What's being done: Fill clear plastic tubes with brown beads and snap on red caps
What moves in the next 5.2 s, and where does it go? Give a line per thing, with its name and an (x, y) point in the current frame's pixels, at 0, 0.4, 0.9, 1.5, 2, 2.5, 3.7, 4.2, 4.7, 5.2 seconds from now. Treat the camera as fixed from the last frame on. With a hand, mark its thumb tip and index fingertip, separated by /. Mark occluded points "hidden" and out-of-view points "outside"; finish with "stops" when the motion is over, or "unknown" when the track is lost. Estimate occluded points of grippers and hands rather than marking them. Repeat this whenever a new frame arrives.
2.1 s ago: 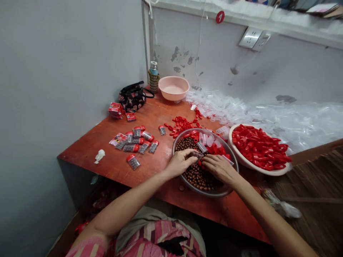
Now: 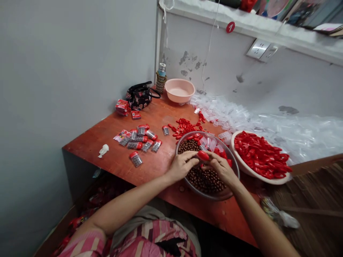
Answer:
clear plastic tube: (199, 159) (171, 148) (155, 138) (149, 142) stops
red plastic cap: (203, 156) (175, 142) (160, 134) (155, 142) stops
clear plastic tube: hidden (205, 142) (209, 165) (200, 165) (204, 155) (199, 153) (200, 166) (200, 159) stops
red plastic cap: hidden hidden hidden hidden (205, 163) (204, 163) (206, 165) (205, 157) (206, 166) (201, 155)
left hand: (198, 160)/(202, 153) (171, 145)/(173, 141) (157, 138)/(157, 133) (191, 153)/(196, 146) (203, 158)/(204, 154) (201, 156)/(201, 150) (204, 167)/(210, 163) (203, 159)/(207, 154) (203, 167)/(210, 161) (197, 157)/(201, 151)
right hand: (209, 159)/(201, 154) (210, 151)/(201, 148) (215, 167)/(213, 167) (201, 169)/(199, 165) (210, 164)/(208, 160) (211, 163)/(203, 158) (211, 170)/(205, 165) (215, 167)/(212, 156) (207, 164)/(201, 161) (207, 156)/(201, 146)

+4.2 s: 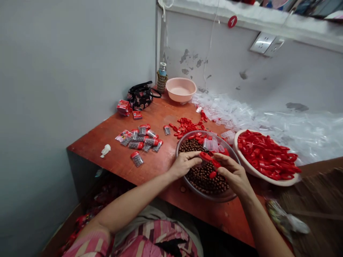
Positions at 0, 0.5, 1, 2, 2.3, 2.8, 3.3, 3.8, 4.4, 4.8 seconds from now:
clear plastic tube: (200, 159) (199, 158) (198, 157) (192, 156) (190, 155) (143, 135) hidden hidden hidden hidden
red plastic cap: (206, 156) (207, 166) (202, 154) (194, 158) (194, 152) (148, 132) hidden hidden hidden hidden
clear plastic tube: hidden hidden hidden hidden hidden hidden (200, 164) (203, 158) (205, 160) (204, 157)
left hand: (203, 159)/(208, 154) (204, 167)/(211, 160) (197, 157)/(202, 150) (193, 159)/(198, 154) (190, 155)/(194, 148) (150, 133)/(150, 127) (182, 155)/(192, 148) (198, 161)/(203, 146) (202, 162)/(207, 158) (200, 159)/(206, 154)
right hand: (216, 167)/(213, 156) (208, 164)/(201, 160) (207, 156)/(202, 146) (194, 157)/(189, 155) (201, 148)/(194, 144) (210, 145)/(203, 144) (203, 164)/(200, 166) (206, 161)/(205, 156) (211, 166)/(207, 163) (218, 167)/(217, 163)

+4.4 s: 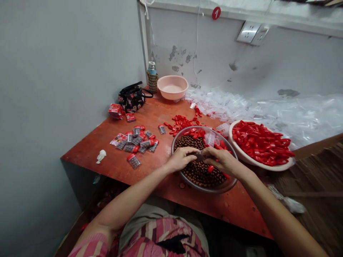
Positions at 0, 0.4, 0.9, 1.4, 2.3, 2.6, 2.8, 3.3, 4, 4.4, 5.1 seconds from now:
clear plastic tube: (200, 155) (198, 152) (195, 150) (194, 151) (199, 156) (196, 155) (197, 153) (194, 149) stops
left hand: (196, 157)/(202, 152) (195, 154)/(200, 149) (197, 152)/(199, 146) (196, 154)/(199, 146) (197, 156)/(202, 149) (196, 156)/(201, 150) (195, 154)/(200, 150) (193, 151)/(198, 145) (196, 155)/(200, 148) stops
right hand: (206, 160)/(201, 158) (213, 160)/(212, 156) (211, 159)/(213, 156) (208, 159)/(217, 158) (211, 156)/(205, 145) (210, 160)/(199, 153) (212, 159)/(201, 152) (208, 147)/(202, 141) (203, 161)/(200, 160) (205, 151)/(201, 145) (207, 153)/(202, 147)

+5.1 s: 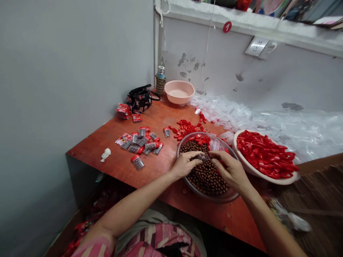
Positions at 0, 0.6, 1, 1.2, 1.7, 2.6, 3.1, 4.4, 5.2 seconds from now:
clear plastic tube: (203, 157) (204, 157) (203, 163) (203, 163) (200, 160) (193, 152) (189, 148) (155, 135) (155, 135)
red plastic cap: hidden (215, 162) (208, 161) (207, 162) (204, 157) (205, 162) (193, 144) (160, 129) (160, 129)
clear plastic tube: hidden hidden hidden hidden hidden hidden hidden (197, 160) (202, 166)
left hand: (202, 161)/(206, 155) (202, 160)/(207, 155) (205, 164)/(211, 159) (203, 164)/(209, 160) (201, 162)/(208, 157) (203, 164)/(209, 157) (189, 149)/(190, 142) (185, 158)/(191, 151) (204, 167)/(206, 166)
right hand: (214, 160)/(209, 154) (216, 162)/(213, 154) (211, 165)/(206, 158) (210, 166)/(205, 158) (207, 162)/(203, 153) (206, 160)/(199, 159) (219, 152)/(212, 148) (200, 161)/(199, 157) (206, 170)/(201, 162)

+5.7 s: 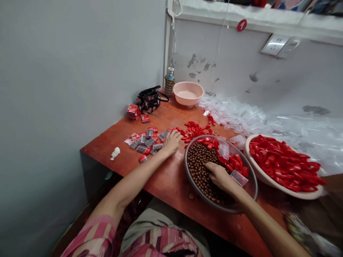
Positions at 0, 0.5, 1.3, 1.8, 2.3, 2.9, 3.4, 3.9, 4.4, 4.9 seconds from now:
clear plastic tube: (214, 168) (215, 164) (220, 166) (213, 158) (212, 161) (216, 163) (216, 165) (217, 165) (215, 169) (212, 166)
red plastic cap: hidden hidden hidden hidden hidden hidden hidden (233, 176) (220, 168) (217, 163)
left hand: (180, 140)/(183, 137) (174, 136)/(176, 132) (214, 166)/(221, 163) (214, 159)/(214, 155) (215, 160)/(215, 156) (215, 165)/(218, 162) (214, 166)/(220, 162) (215, 166)/(221, 163) (216, 170)/(222, 165) (213, 166)/(219, 161)
right hand: (210, 172)/(204, 172) (216, 166)/(215, 161) (236, 164)/(231, 163) (226, 161)/(227, 160) (224, 164)/(218, 161) (227, 166)/(224, 157) (233, 168)/(226, 156) (235, 176)/(223, 164) (224, 172)/(216, 161) (221, 169)/(217, 156)

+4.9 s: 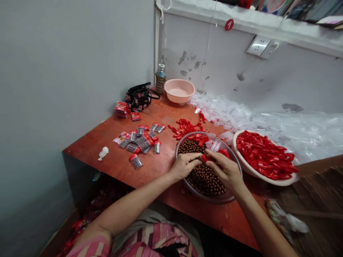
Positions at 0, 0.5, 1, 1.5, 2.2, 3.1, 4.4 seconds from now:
clear plastic tube: (199, 161) (203, 166) (202, 166) (200, 166) (176, 143) (139, 136) (139, 136)
red plastic cap: (204, 158) (208, 165) (204, 164) (205, 162) (181, 138) (145, 132) (145, 132)
clear plastic tube: (227, 172) (227, 172) (227, 172) (227, 172) (227, 172) (223, 168) (203, 162)
left hand: (201, 161)/(207, 156) (204, 166)/(210, 160) (203, 166)/(209, 160) (203, 164)/(209, 161) (177, 143)/(178, 135) (193, 163)/(197, 155) (192, 160)/(197, 151)
right hand: (209, 164)/(205, 151) (211, 163)/(203, 157) (205, 165)/(201, 161) (209, 159)/(203, 160) (221, 168)/(217, 161) (230, 166)/(227, 166) (205, 164)/(204, 159)

